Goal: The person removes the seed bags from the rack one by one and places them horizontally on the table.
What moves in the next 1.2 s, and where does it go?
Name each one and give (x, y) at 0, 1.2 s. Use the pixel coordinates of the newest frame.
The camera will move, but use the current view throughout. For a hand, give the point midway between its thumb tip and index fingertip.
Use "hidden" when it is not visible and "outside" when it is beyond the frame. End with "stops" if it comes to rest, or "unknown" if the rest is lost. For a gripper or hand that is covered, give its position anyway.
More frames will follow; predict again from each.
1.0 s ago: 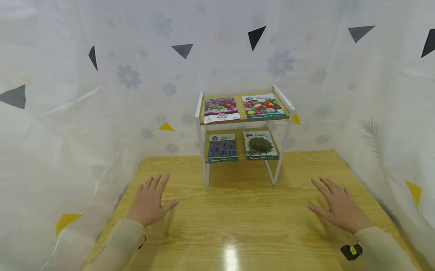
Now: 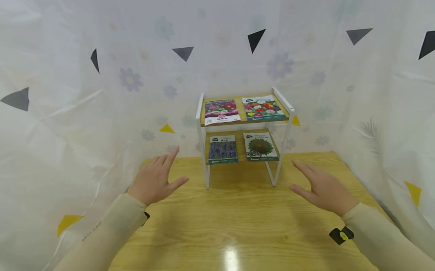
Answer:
left hand: (185, 164) (223, 113)
right hand: (293, 175) (236, 114)

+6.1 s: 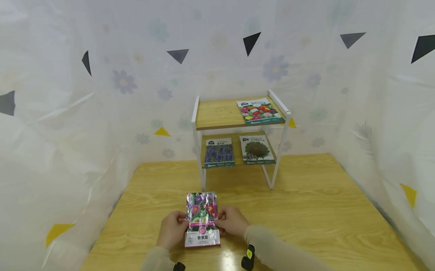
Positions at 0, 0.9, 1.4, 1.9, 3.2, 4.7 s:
pink and white aster seed packet: (202, 218) (194, 224) stops
left hand: (189, 219) (182, 226) (183, 227) (184, 227) (183, 211) (224, 129)
right hand: (218, 222) (210, 227) (211, 228) (211, 227) (226, 213) (270, 130)

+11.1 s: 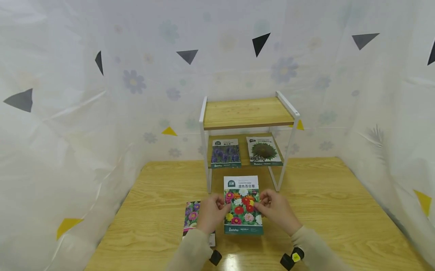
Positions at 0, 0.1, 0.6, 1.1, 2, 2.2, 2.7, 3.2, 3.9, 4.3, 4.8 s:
green and white zinnia seed packet: (243, 205) (242, 208) (237, 218) (234, 222) stops
left hand: (230, 206) (229, 209) (226, 219) (223, 224) (224, 225) (224, 224) (224, 224) (224, 219) (220, 184) (226, 172) (230, 158)
right hand: (258, 203) (257, 206) (251, 215) (247, 220) (247, 221) (248, 221) (248, 221) (248, 219) (245, 193) (245, 174) (243, 155)

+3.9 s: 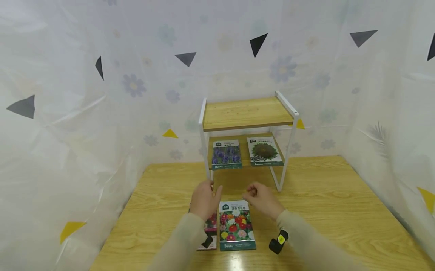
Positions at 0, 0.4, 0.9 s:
left hand: (220, 186) (226, 173) (231, 159)
right hand: (246, 193) (245, 174) (243, 155)

